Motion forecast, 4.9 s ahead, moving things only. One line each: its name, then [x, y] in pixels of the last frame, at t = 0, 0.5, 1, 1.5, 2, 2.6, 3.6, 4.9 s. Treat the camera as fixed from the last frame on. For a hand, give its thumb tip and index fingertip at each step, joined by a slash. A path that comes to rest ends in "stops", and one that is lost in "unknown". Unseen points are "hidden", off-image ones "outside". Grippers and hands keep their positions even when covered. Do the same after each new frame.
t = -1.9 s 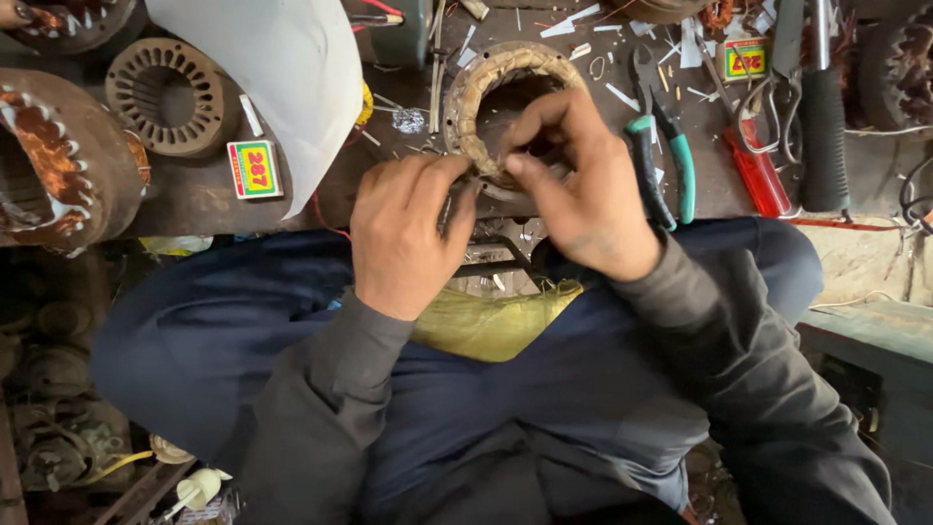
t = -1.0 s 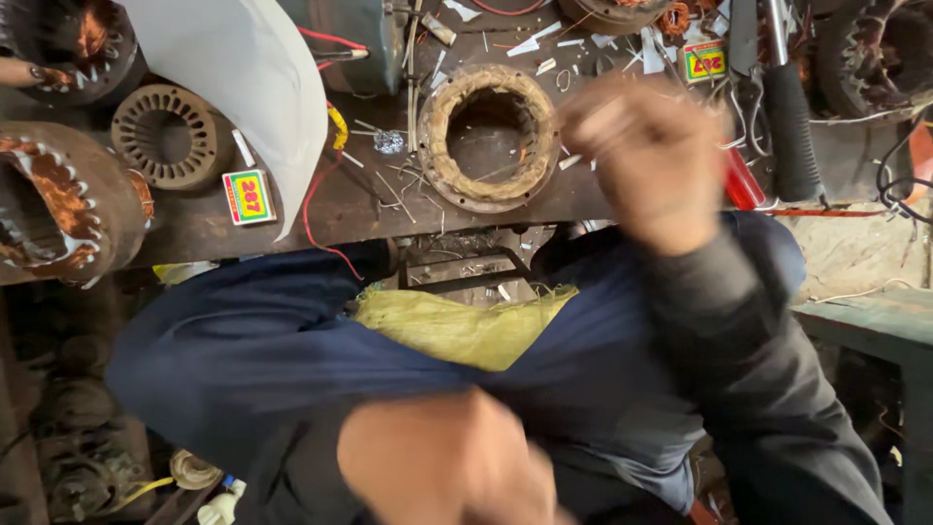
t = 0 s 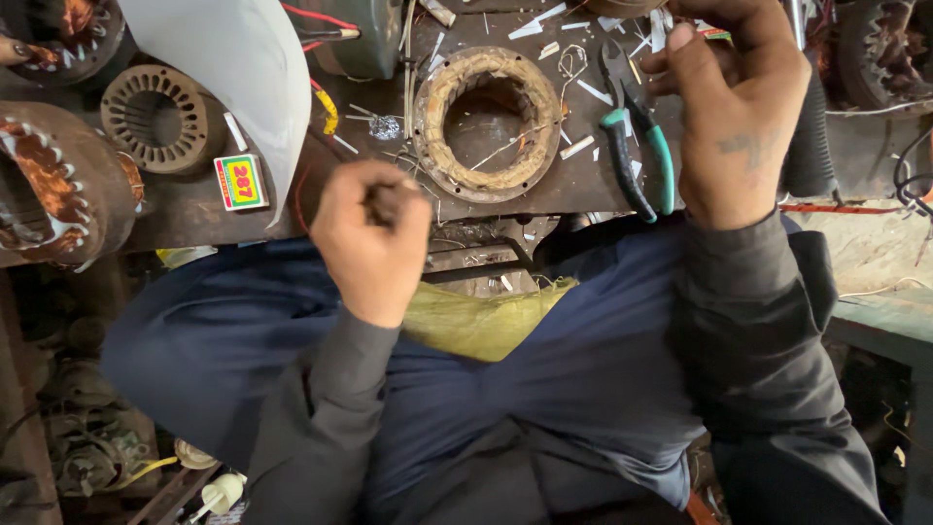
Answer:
teal-handled cutting pliers: [631, 120] [631, 120] [631, 120] [631, 120] [631, 120] [631, 120] [520, 265] [453, 250]
thin binding string: [450, 179] [450, 176] [449, 197] [440, 197] [430, 187] [455, 202] [434, 186] [413, 191]
left hand: [417, 188]/[403, 181] [449, 188]/[438, 190] [456, 200]/[430, 194] [414, 203]/[424, 213] [389, 183]/[399, 197] [441, 226]/[437, 214] [436, 190]/[424, 184] [432, 199]/[425, 195]
right hand: [672, 36]/[681, 6] [515, 170]/[519, 120] [487, 214]/[476, 159] [473, 219]/[470, 151] [473, 215]/[498, 176] [574, 156]/[614, 111] [496, 306]/[525, 279] [456, 260]/[447, 255]

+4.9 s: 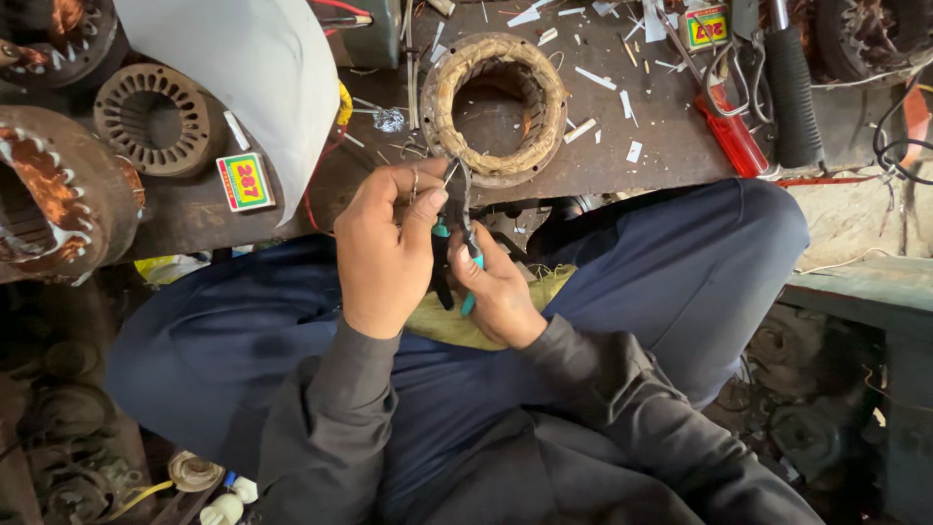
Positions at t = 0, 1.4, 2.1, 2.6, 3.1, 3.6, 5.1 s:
teal-handled cutting pliers: [456, 241] [451, 236] [474, 271] [479, 238] [460, 240] [613, 95] [600, 72]
thin binding string: [417, 182] [422, 193] [450, 147] [442, 169] [431, 178] hidden [381, 178]
left hand: [437, 189]/[429, 186] [434, 201]/[428, 195] [447, 165]/[447, 140] [438, 174]/[435, 165] [417, 180]/[419, 174] [444, 169]/[434, 151] [467, 187]/[460, 160]
right hand: [460, 250]/[449, 246] [428, 250]/[418, 247] [477, 298]/[479, 278] [471, 282]/[451, 251] [478, 277]/[458, 256] [617, 136]/[622, 117] [558, 180]/[522, 156]

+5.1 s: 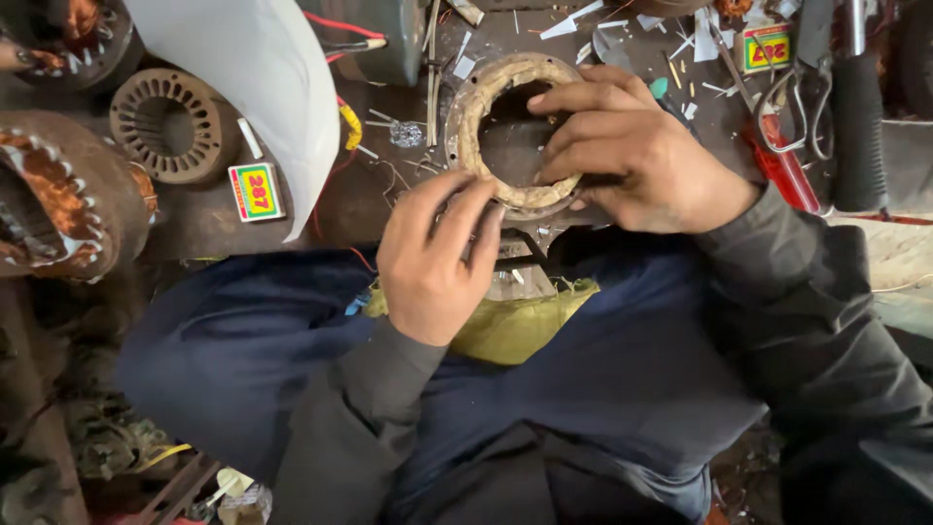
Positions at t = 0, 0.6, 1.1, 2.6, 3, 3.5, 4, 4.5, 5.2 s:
teal-handled cutting pliers: [636, 80] [636, 80] [638, 113] [695, 204] [613, 278] [575, 300] [569, 299] [549, 296] [535, 278]
left hand: [491, 206]/[485, 180] [478, 206]/[487, 183] [500, 208]/[489, 202] [526, 208]/[514, 210] [520, 219]/[505, 217] [524, 217]/[497, 215] [521, 216]/[506, 218] [514, 228]/[495, 228] [504, 220]/[491, 210]
right hand: [587, 203]/[550, 177] [648, 135]/[660, 108] [653, 131]/[694, 114] [652, 230]/[659, 212] [587, 296]/[587, 272] [568, 327]/[567, 302] [548, 333]/[558, 321] [542, 329]/[528, 296] [539, 299]/[523, 295]

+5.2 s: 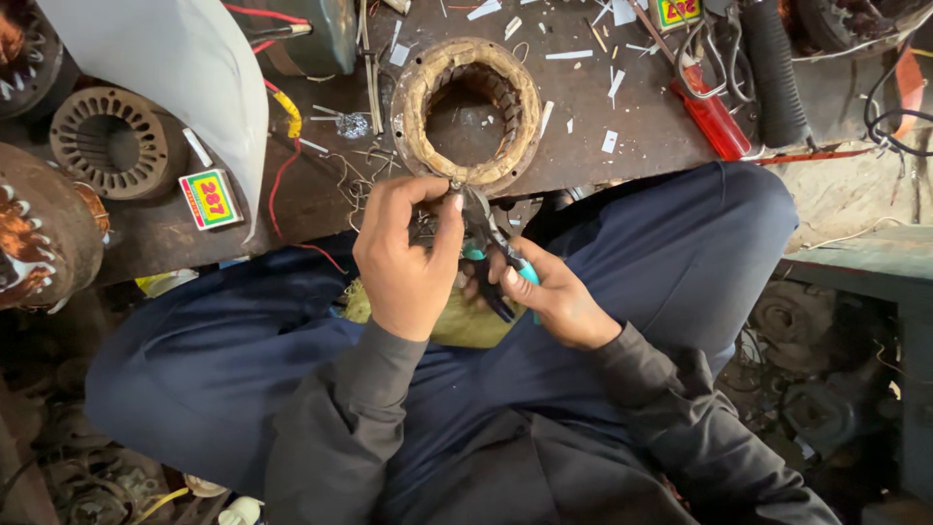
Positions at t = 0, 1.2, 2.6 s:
teal-handled cutting pliers: [493, 251] [495, 259] [480, 270]
left hand: [454, 199]/[438, 190] [446, 200]/[450, 179] [403, 178]/[403, 177]
right hand: [505, 273]/[491, 272] [500, 292]/[480, 292] [472, 300]/[480, 279]

